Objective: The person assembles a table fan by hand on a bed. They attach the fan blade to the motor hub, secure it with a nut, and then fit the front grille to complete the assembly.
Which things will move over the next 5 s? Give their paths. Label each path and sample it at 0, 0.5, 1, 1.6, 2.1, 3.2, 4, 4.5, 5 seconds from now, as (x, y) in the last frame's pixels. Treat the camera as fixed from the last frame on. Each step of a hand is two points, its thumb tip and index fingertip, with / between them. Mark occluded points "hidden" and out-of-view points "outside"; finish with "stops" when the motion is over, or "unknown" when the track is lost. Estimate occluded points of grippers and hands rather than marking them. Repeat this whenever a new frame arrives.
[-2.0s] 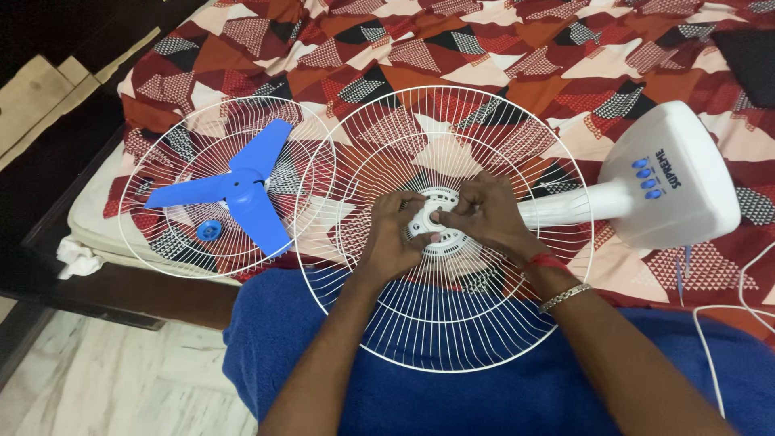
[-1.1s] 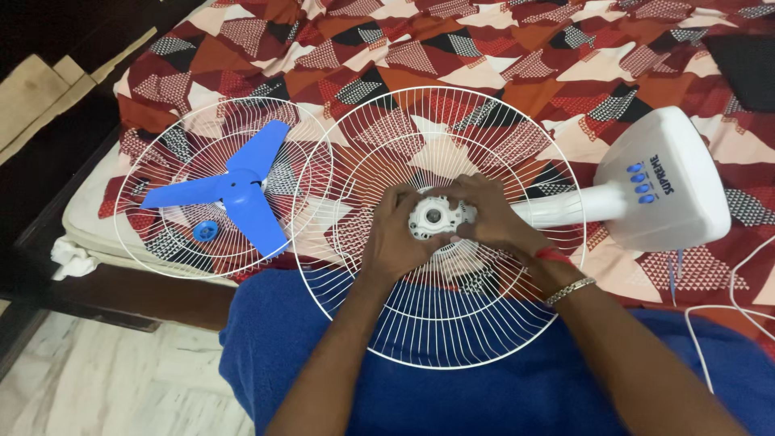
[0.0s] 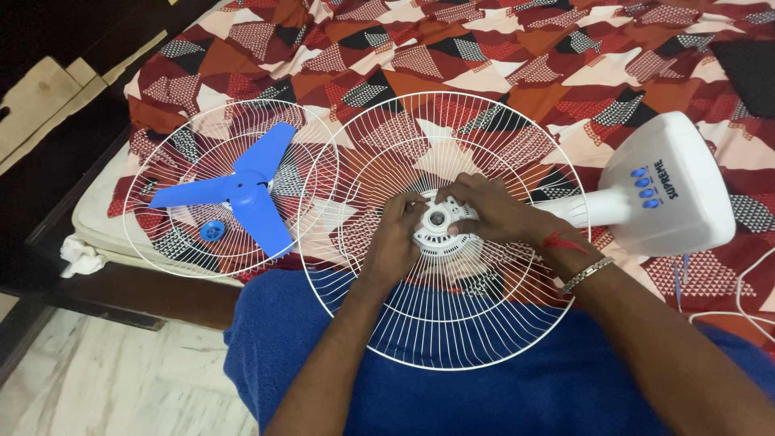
left hand: (420, 233)/(429, 207) (414, 220)/(424, 200) (418, 208)/(415, 193) (314, 186)/(287, 175) (298, 195)/(307, 196) (299, 197)/(311, 193) (296, 204)/(307, 200) stops
right hand: (447, 238)/(438, 206) (440, 243)/(447, 208) (432, 244)/(456, 212) (441, 229)/(447, 211) (436, 231)/(438, 215) (436, 246)/(446, 209) (430, 244)/(417, 205) (430, 243)/(424, 223) (434, 231)/(427, 215)

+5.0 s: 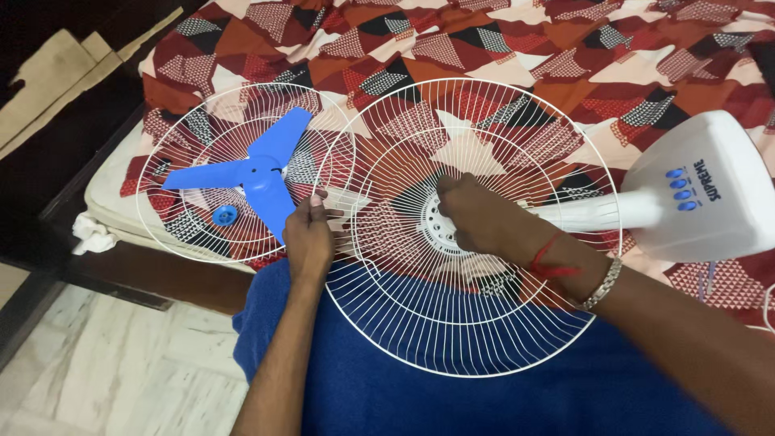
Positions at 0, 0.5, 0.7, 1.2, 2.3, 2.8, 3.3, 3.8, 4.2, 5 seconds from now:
left hand: (312, 197)/(323, 193) (312, 197)/(322, 195) (311, 200)/(322, 196) (311, 198)/(322, 196) (311, 201)/(320, 198) (310, 201)/(320, 198) (311, 201)/(322, 197) (315, 202)/(318, 199) (311, 206)/(331, 209) (317, 214)/(335, 219)
right hand: (454, 230)/(447, 212) (465, 236)/(439, 224) (460, 243)/(454, 196) (477, 239)/(440, 205) (453, 251)/(443, 210) (454, 234)/(436, 221) (441, 241)/(454, 214) (459, 223)/(450, 226) (448, 238)/(446, 209) (467, 234)/(442, 207)

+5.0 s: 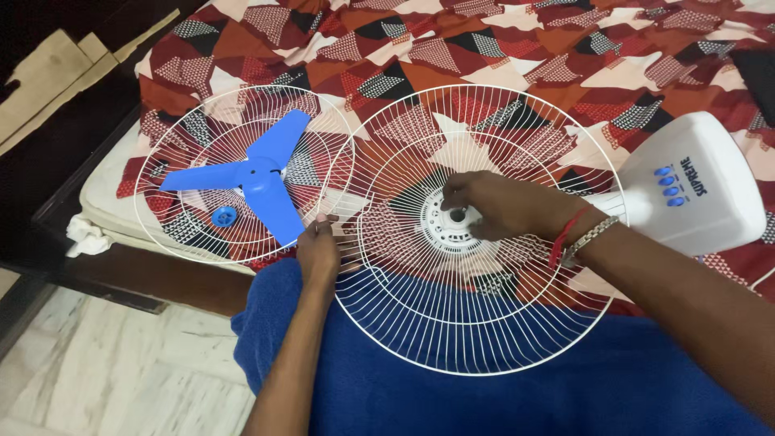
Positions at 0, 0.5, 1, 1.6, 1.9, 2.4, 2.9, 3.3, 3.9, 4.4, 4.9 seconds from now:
left hand: (320, 217)/(337, 222) (391, 232)/(392, 195) (450, 242)/(433, 215) (457, 245)/(429, 216) (453, 229)/(431, 203) (469, 238)/(434, 199) (454, 220)/(427, 178) (459, 223)/(429, 171) (457, 222)/(428, 169) (450, 214)/(429, 175) (454, 225)/(424, 170)
right hand: (468, 234)/(443, 209) (442, 226)/(453, 200) (448, 237)/(463, 197) (476, 245)/(483, 218) (495, 235)/(477, 209) (492, 235)/(467, 203) (495, 224)/(486, 162) (491, 229)/(485, 162) (497, 214)/(499, 165) (490, 223)/(483, 183) (485, 234)/(476, 156)

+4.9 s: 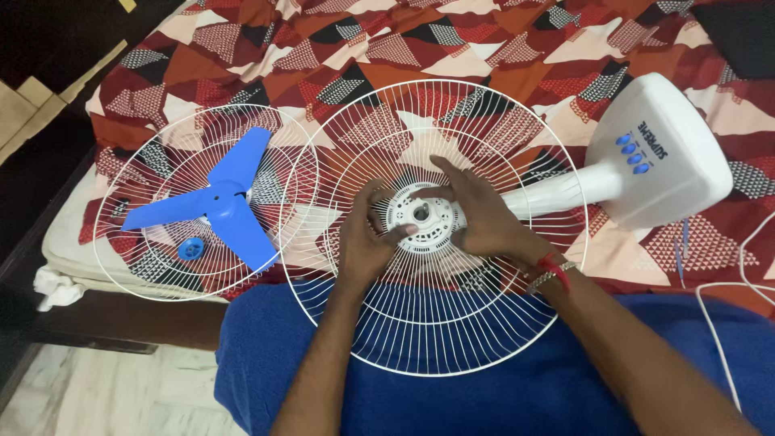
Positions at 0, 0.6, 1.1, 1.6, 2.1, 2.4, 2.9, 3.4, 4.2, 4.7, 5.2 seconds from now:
white plastic lock nut: (421, 214) (422, 215) (421, 217) (418, 216) (419, 220) (418, 220) (418, 220) (420, 220) (416, 227) (395, 232) (395, 232)
left hand: (417, 232)/(380, 179) (402, 217)/(394, 190) (388, 215)/(393, 194) (368, 215)/(369, 193) (367, 216)/(369, 195) (367, 217)/(369, 195) (368, 217)/(370, 194) (398, 230)/(387, 204) (384, 235)/(363, 214) (243, 236)/(217, 250) (209, 224)/(216, 226)
right hand: (451, 237)/(427, 159) (454, 217)/(457, 188) (440, 238)/(438, 185) (431, 244)/(426, 171) (422, 249)/(435, 190) (414, 248)/(438, 196) (407, 244)/(443, 212) (426, 239)/(458, 189) (421, 229)/(432, 197) (288, 260)/(287, 248) (291, 244)/(293, 229)

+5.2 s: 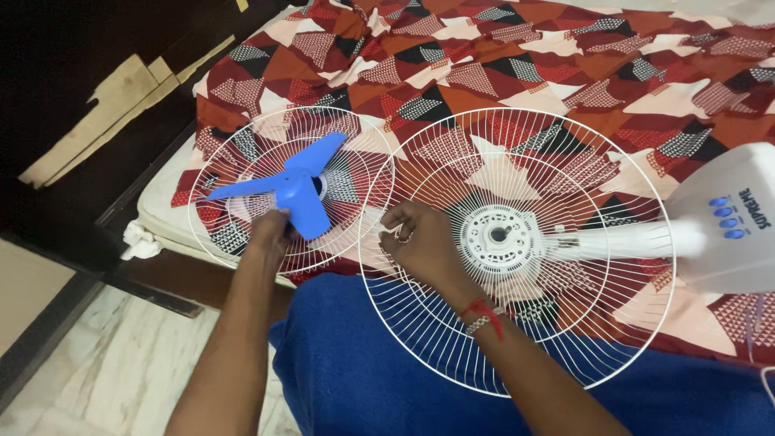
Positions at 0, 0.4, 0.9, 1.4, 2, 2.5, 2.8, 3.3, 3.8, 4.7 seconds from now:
blue three-blade fan propeller: (294, 185) (277, 135) (453, 167) (532, 221) (528, 231) (512, 228) (509, 229) (544, 202) (526, 212) (532, 220)
left hand: (288, 205)/(293, 208) (291, 194)/(296, 198) (445, 257)/(440, 255) (471, 288)/(465, 247) (514, 257)/(512, 246) (489, 239)/(487, 228) (491, 235)/(483, 228) (501, 253)/(490, 225) (523, 238)/(507, 224) (513, 240)/(496, 226)
right hand: (382, 237)/(386, 223) (428, 187)/(429, 174) (468, 199)/(455, 187) (555, 244)/(547, 225) (543, 250)/(535, 235) (540, 242)/(535, 222) (537, 238)/(542, 227) (579, 215)/(576, 206) (559, 223)/(557, 214) (561, 229)/(555, 217)

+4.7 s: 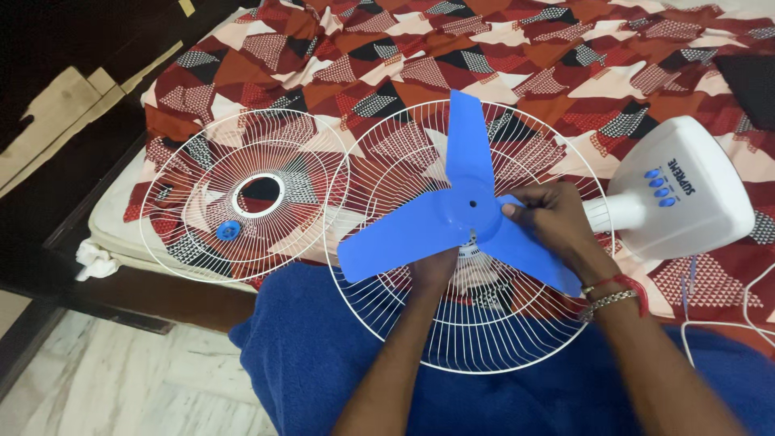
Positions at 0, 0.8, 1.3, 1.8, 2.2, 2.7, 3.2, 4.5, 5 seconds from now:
blue three-blade fan propeller: (472, 205) (458, 210) (469, 206) (464, 211) (469, 209) (464, 208) (466, 215) (456, 217) (454, 218)
left hand: (463, 227)/(447, 215) (467, 252)/(457, 231) (464, 253)/(461, 233) (460, 252)/(453, 232) (465, 254)/(459, 233) (458, 255)/(450, 231) (496, 316)/(497, 303) (434, 213)/(411, 187) (245, 237)/(229, 224)
right hand: (503, 211)/(498, 201) (492, 218)/(497, 205) (504, 214)/(509, 197) (502, 214)/(508, 198) (508, 212)/(512, 197) (502, 211)/(505, 194) (500, 218)/(505, 198) (465, 223)/(460, 198) (431, 201)/(434, 186)

